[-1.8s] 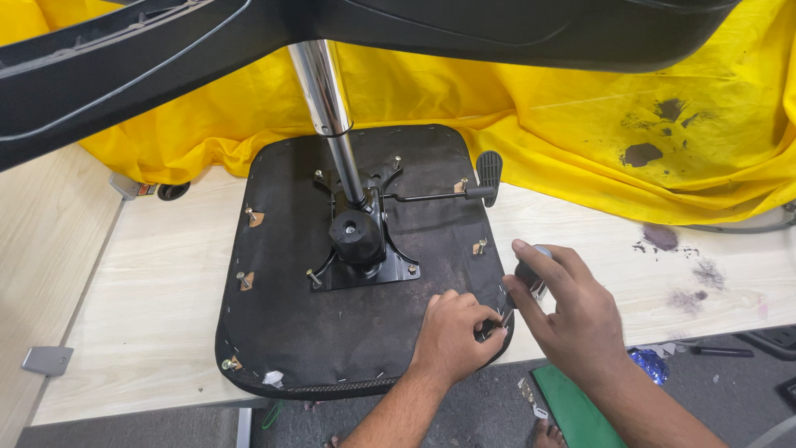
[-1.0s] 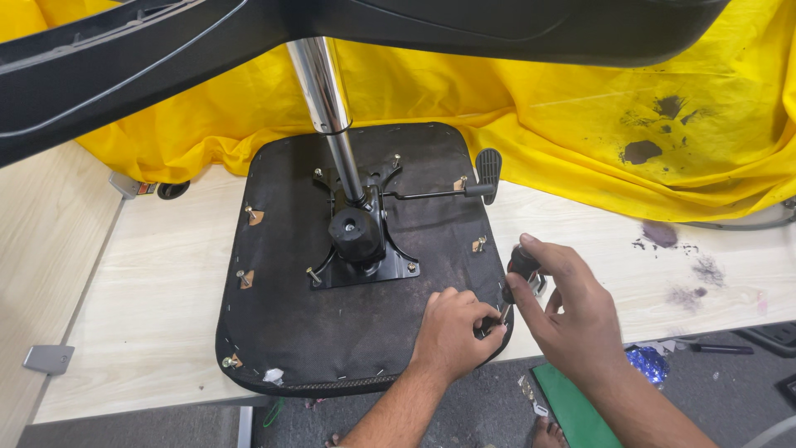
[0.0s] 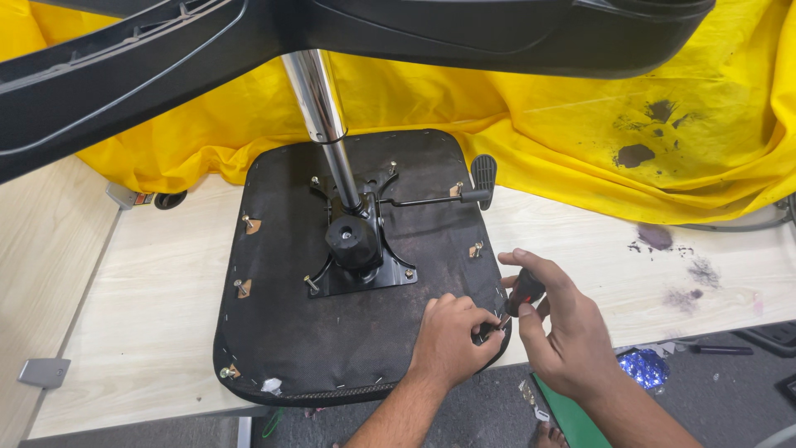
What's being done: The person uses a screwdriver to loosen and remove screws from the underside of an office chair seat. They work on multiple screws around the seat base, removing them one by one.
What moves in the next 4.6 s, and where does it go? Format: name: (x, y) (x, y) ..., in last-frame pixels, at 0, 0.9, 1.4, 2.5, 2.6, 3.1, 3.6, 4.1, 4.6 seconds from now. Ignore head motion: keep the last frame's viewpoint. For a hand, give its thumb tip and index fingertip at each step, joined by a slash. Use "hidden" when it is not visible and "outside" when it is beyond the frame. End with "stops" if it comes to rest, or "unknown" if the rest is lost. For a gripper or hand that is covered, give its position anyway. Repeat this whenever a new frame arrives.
right hand: (519, 303)/(520, 253) (516, 302)/(524, 249) (518, 295)/(518, 243) (524, 301)/(534, 245) (526, 301)/(534, 245) (510, 300)/(526, 249) (504, 298)/(529, 251) (517, 299)/(539, 251) (513, 305)/(524, 253)

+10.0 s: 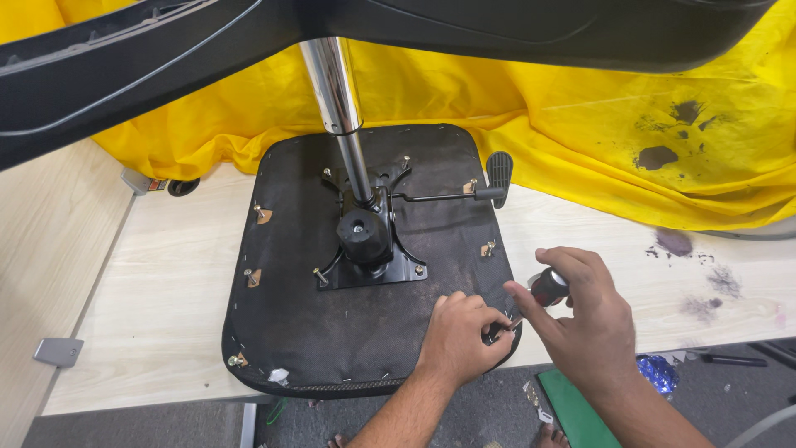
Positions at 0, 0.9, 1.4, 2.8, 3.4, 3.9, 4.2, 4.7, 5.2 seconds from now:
black and red screwdriver: (541, 295) (538, 298) (529, 285) (537, 298) (541, 297) (589, 219) (562, 195) (536, 195) (539, 194)
left hand: (506, 336)/(503, 330) (506, 336)/(503, 328) (507, 336)/(502, 328) (507, 338)/(503, 327) (508, 336)/(504, 327) (487, 314)/(484, 280) (495, 279)/(482, 240) (505, 288)/(492, 244) (505, 289)/(490, 250)
right hand: (514, 290)/(545, 247) (537, 307)/(549, 255) (529, 300)/(549, 243) (540, 303)/(546, 250) (520, 298)/(546, 244) (586, 218)/(636, 171) (557, 197)/(589, 149) (532, 195)/(554, 152) (533, 195)/(558, 150)

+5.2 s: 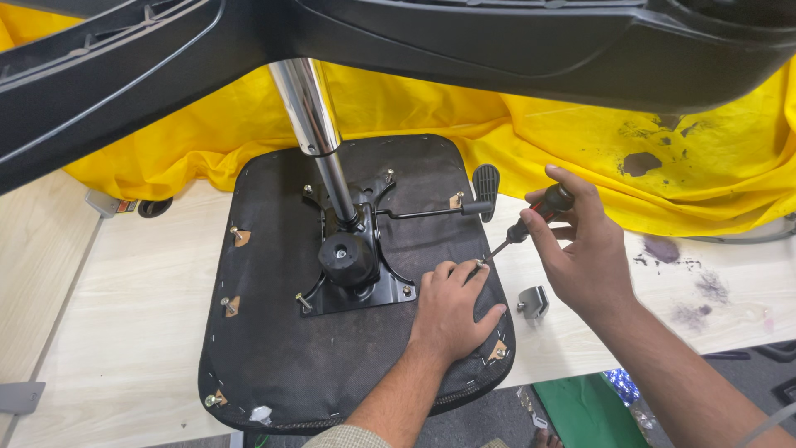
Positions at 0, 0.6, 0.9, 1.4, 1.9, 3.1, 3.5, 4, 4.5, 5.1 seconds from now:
black and red screwdriver: (532, 219) (531, 218) (532, 215) (534, 217) (528, 224) (538, 223) (529, 222) (512, 219) (502, 213) (508, 212)
right hand: (527, 220)/(551, 172) (525, 220)/(547, 172) (528, 216)/(550, 168) (531, 216)/(555, 167) (523, 224)/(546, 175) (538, 220)/(567, 175) (525, 220)/(547, 171) (524, 221)/(521, 159) (508, 211)/(509, 166) (497, 204)/(510, 159)

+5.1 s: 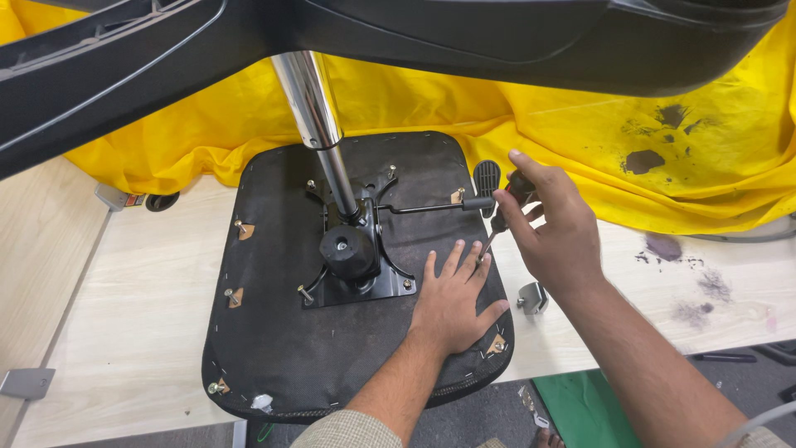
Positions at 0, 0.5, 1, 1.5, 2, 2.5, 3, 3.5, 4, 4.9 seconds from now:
black and red screwdriver: (509, 207) (498, 205) (495, 202) (495, 213) (491, 217) (484, 207) (500, 213) (501, 209) (492, 202) (510, 215)
right hand: (498, 199)/(512, 155) (479, 214)/(490, 165) (493, 203)/(498, 162) (479, 210)/(490, 164) (486, 211)/(494, 170) (486, 206)/(489, 157) (489, 205)/(504, 166) (508, 208)/(504, 156) (486, 200)/(497, 151) (504, 202)/(509, 165)

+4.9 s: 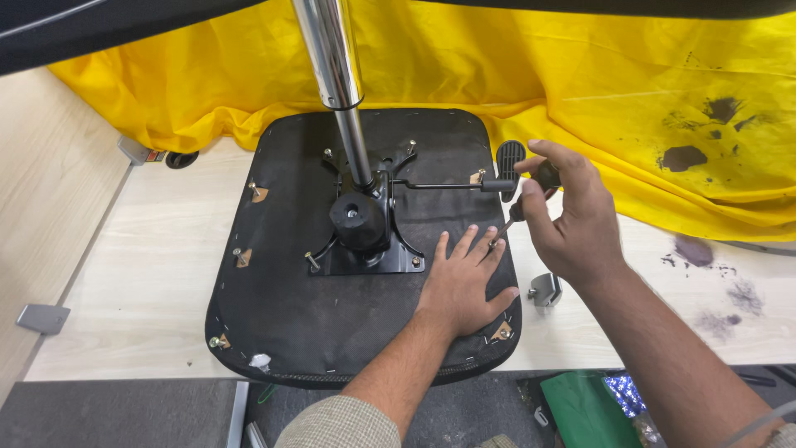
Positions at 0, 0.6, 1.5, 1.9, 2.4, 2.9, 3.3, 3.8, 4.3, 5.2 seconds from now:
black and red screwdriver: (530, 197) (511, 183) (516, 189) (516, 186) (515, 194) (515, 187) (515, 186) (511, 186) (519, 185) (512, 188)
right hand: (524, 183)/(532, 143) (499, 186)/(512, 140) (518, 190)/(529, 138) (517, 183)/(517, 137) (492, 191)/(511, 142) (502, 190)/(515, 141) (517, 186)/(517, 137) (492, 188)/(499, 139) (501, 184)/(514, 142) (504, 187)/(506, 138)

